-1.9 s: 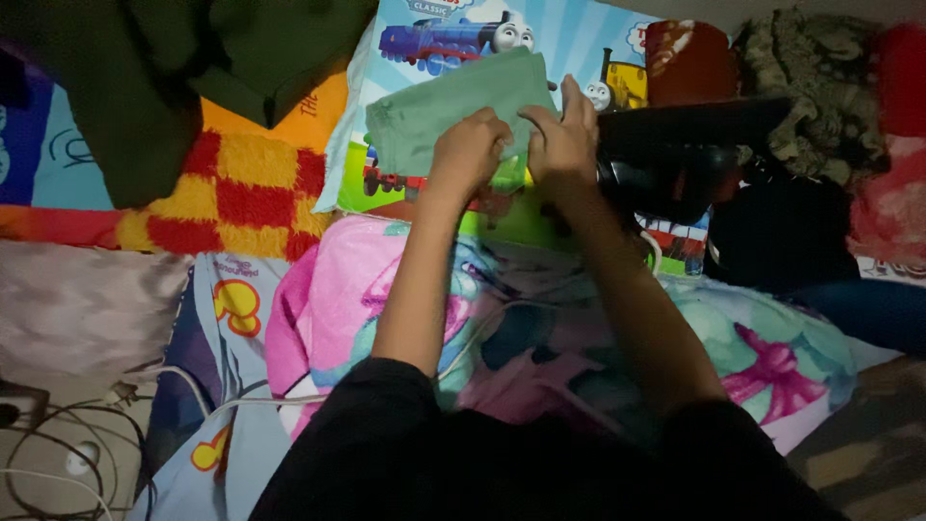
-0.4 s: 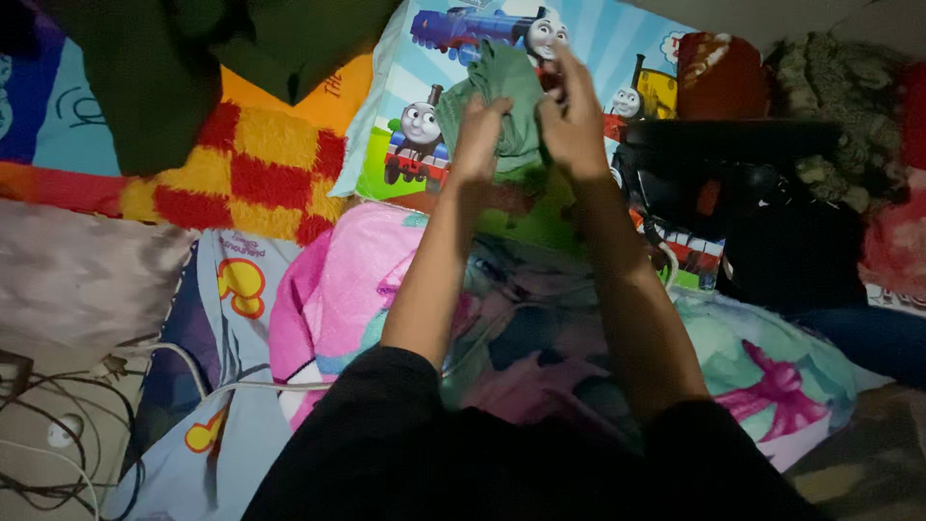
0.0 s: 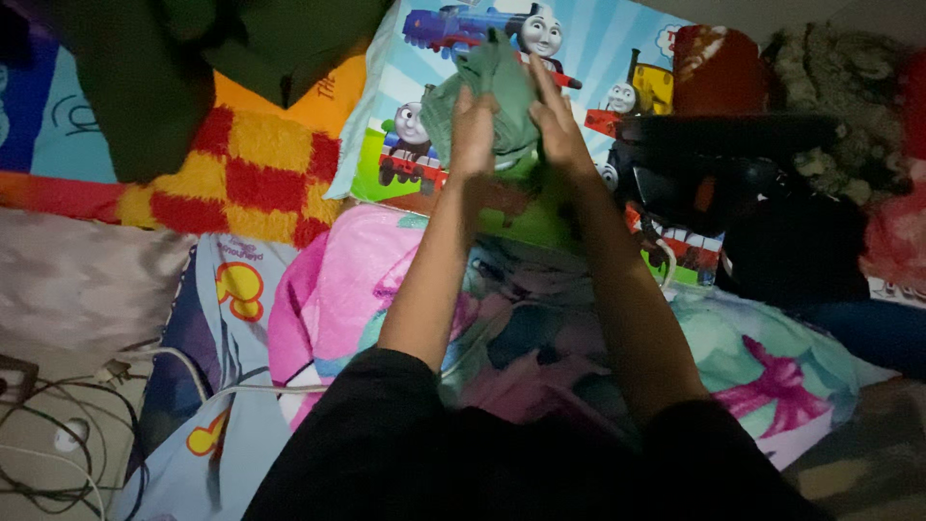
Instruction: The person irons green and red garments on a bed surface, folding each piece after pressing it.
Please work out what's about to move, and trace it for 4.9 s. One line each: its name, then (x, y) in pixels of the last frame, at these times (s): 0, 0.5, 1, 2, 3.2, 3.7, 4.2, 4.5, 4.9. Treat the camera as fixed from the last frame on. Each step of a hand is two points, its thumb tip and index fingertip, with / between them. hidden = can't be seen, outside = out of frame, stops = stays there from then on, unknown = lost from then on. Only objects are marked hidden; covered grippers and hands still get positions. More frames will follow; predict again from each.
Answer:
small light green garment: (495, 101) (487, 99) (487, 108) (501, 126) outside outside outside outside (750, 39)
left hand: (491, 98)/(490, 75) (474, 109)/(471, 72) (479, 127)/(431, 53) (494, 153)/(456, 110) outside outside (713, 11)/outside (707, 8)/outside outside
right hand: (531, 111)/(534, 56) (535, 137)/(517, 73) (535, 139)/(497, 93) (512, 157)/(515, 115) (869, 12)/outside (835, 16)/outside (798, 26)/outside (794, 38)/outside outside

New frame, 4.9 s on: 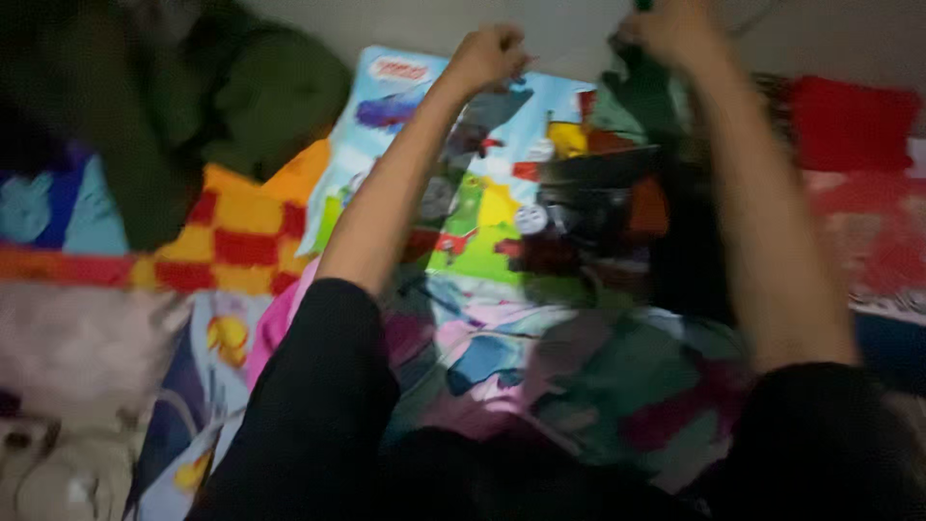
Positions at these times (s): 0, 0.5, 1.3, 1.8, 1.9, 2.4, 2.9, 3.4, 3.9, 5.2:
dark olive green shorts: (188, 109) (188, 109) (220, 113) (328, 147) (375, 169) (434, 189) (445, 201) (455, 211) (478, 201) (369, 220)
left hand: (521, 52)/(520, 37) (325, 67)/(321, 56) (236, 167)/(237, 173) (407, 207)/(414, 219) (454, 221)/(457, 234) (534, 285)/(542, 286) (375, 185)/(380, 182) (405, 199)/(411, 195) (439, 202)/(444, 191) (241, 128)/(195, 77)

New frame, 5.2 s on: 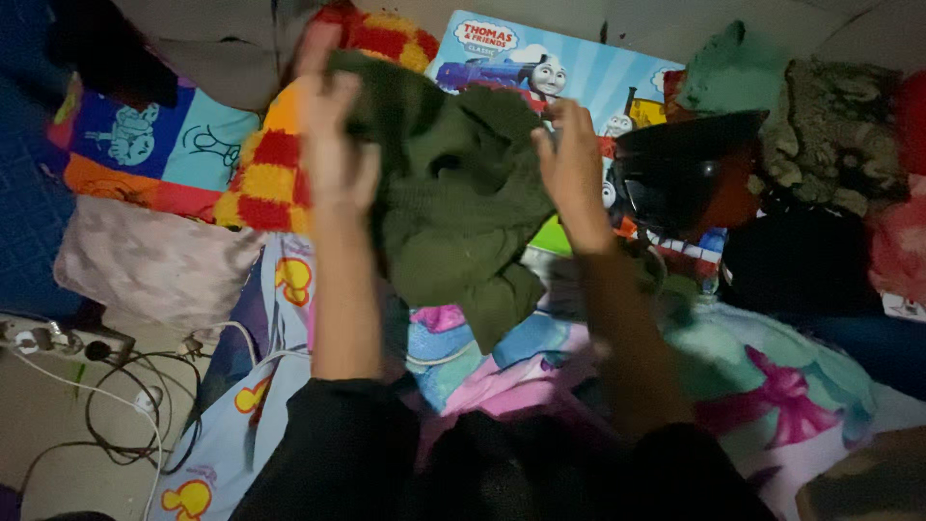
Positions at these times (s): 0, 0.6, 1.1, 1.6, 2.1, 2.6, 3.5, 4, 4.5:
dark olive green shorts: (451, 188) (453, 171) (483, 194) (472, 193) (471, 172) (453, 209) (477, 158) (541, 159) (533, 186)
left hand: (356, 80)/(318, 21) (356, 47)/outside (486, 77)/(451, 7) (408, 38)/(408, 21) (518, 247)/(497, 244) (401, 154)/(430, 153) (542, 289)/(539, 269) (528, 275)/(532, 237) (521, 264)/(471, 170)
right hand: (542, 124)/(554, 109) (522, 199)/(517, 191) (496, 200)/(503, 133) (537, 270)/(522, 253) (540, 259)/(528, 250) (577, 250)/(586, 236) (494, 228)/(502, 209) (531, 226)/(545, 205) (541, 236)/(560, 213)

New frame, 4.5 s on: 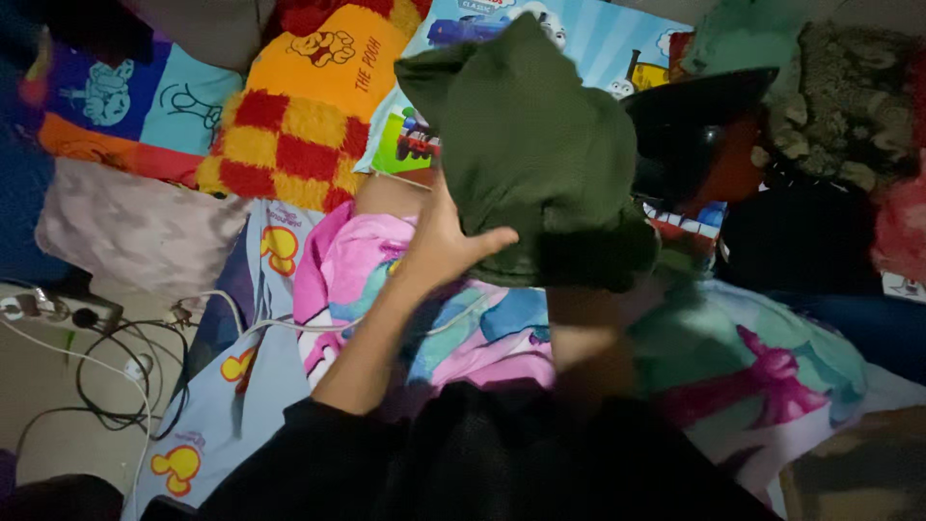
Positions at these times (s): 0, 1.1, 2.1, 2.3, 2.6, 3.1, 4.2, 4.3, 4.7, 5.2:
dark olive green shorts: (532, 156) (499, 193) (493, 124) (506, 112) (476, 123) (492, 154) (475, 155) (473, 150) (478, 150) (483, 124)
black clothes iron: (687, 130) (687, 130) (687, 130) (687, 130) (687, 130) (687, 130) (675, 135) (673, 141) (708, 189) (715, 171)
left hand: (518, 240)/(465, 138) (467, 157)/(455, 132) (490, 203)/(493, 172) (509, 225)/(512, 183) (385, 157)/(370, 126) (399, 223)/(407, 188) (375, 139)/(345, 118) (386, 144)/(350, 123) (365, 164)/(348, 130) (363, 142)/(399, 82)
right hand: (540, 209)/(560, 185) (518, 214)/(543, 181) (496, 178)/(508, 144) (501, 138)/(517, 106) (525, 168)/(543, 141) (493, 194)/(508, 167) (655, 184)/(660, 191) (658, 194)/(664, 201) (701, 224)/(737, 207) (679, 251)/(773, 212)

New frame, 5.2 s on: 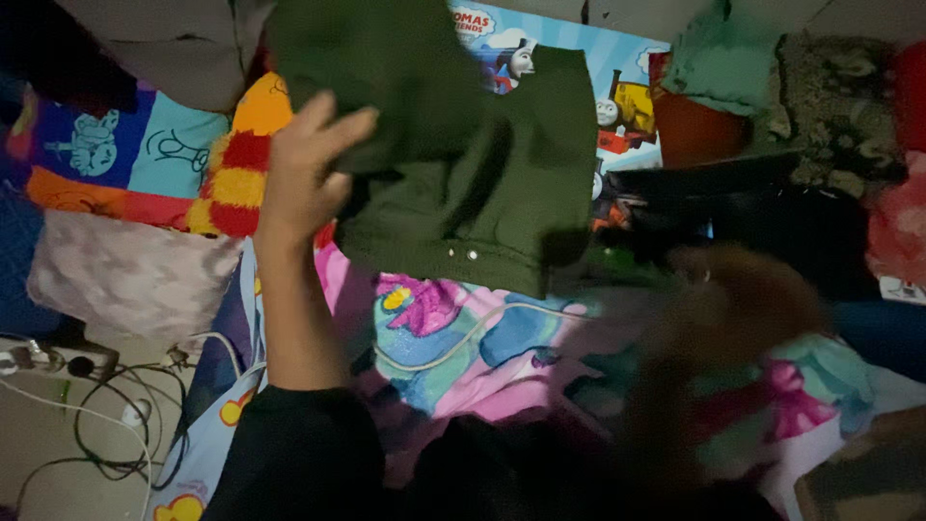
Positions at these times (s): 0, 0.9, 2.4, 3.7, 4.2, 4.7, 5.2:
dark olive green shorts: (456, 152) (479, 198) (466, 192) (454, 158) (416, 173) (425, 189) (455, 198)
left hand: (336, 179)/(367, 118) (385, 204)/(377, 197) (416, 148)/(401, 89) (360, 243)/(365, 197) (224, 189)/(259, 150) (282, 219)/(268, 192) (363, 172)/(374, 168)
right hand: (660, 273)/(750, 230) (568, 97)/(545, 43) (559, 111)/(556, 67) (516, 91)/(528, 64) (520, 88)/(529, 60) (532, 82)/(536, 54) (529, 84)/(532, 66)

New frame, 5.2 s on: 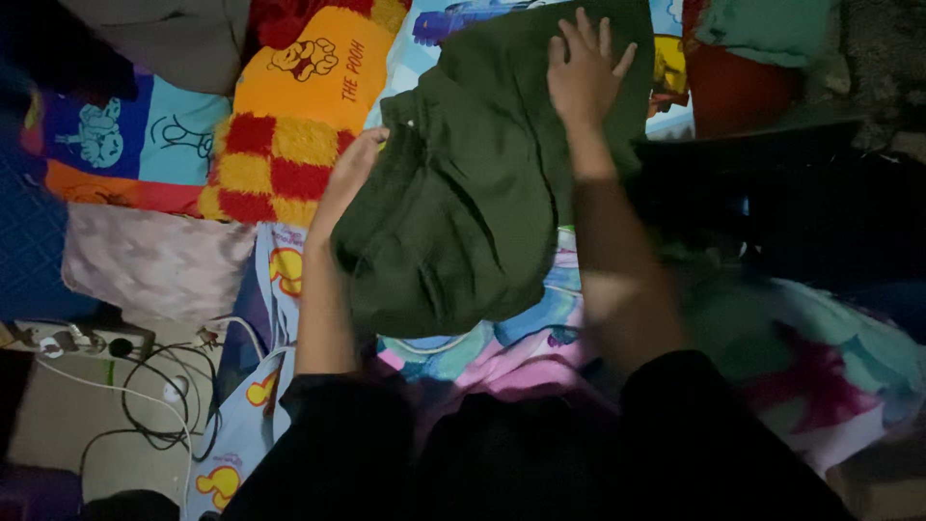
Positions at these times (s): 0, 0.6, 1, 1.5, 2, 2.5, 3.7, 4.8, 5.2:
dark olive green shorts: (477, 174) (477, 155) (472, 161) (500, 197) (475, 160) (476, 166) (496, 190) (509, 202) (510, 197)
left hand: (378, 150)/(390, 144) (391, 111)/(402, 92) (386, 154)/(410, 140) (465, 171)/(489, 173) (427, 116)/(449, 109) (418, 112)/(438, 103) (461, 54)/(469, 41) (500, 100)/(505, 90) (488, 99)/(504, 85)
right hand: (559, 39)/(563, 19) (554, 45)/(558, 29) (554, 49)/(558, 35) (543, 56)/(557, 16) (566, 50)/(586, 4) (459, 16)/(433, 7) (492, 25)/(484, 19) (557, 129)/(541, 117) (556, 148)/(542, 131)

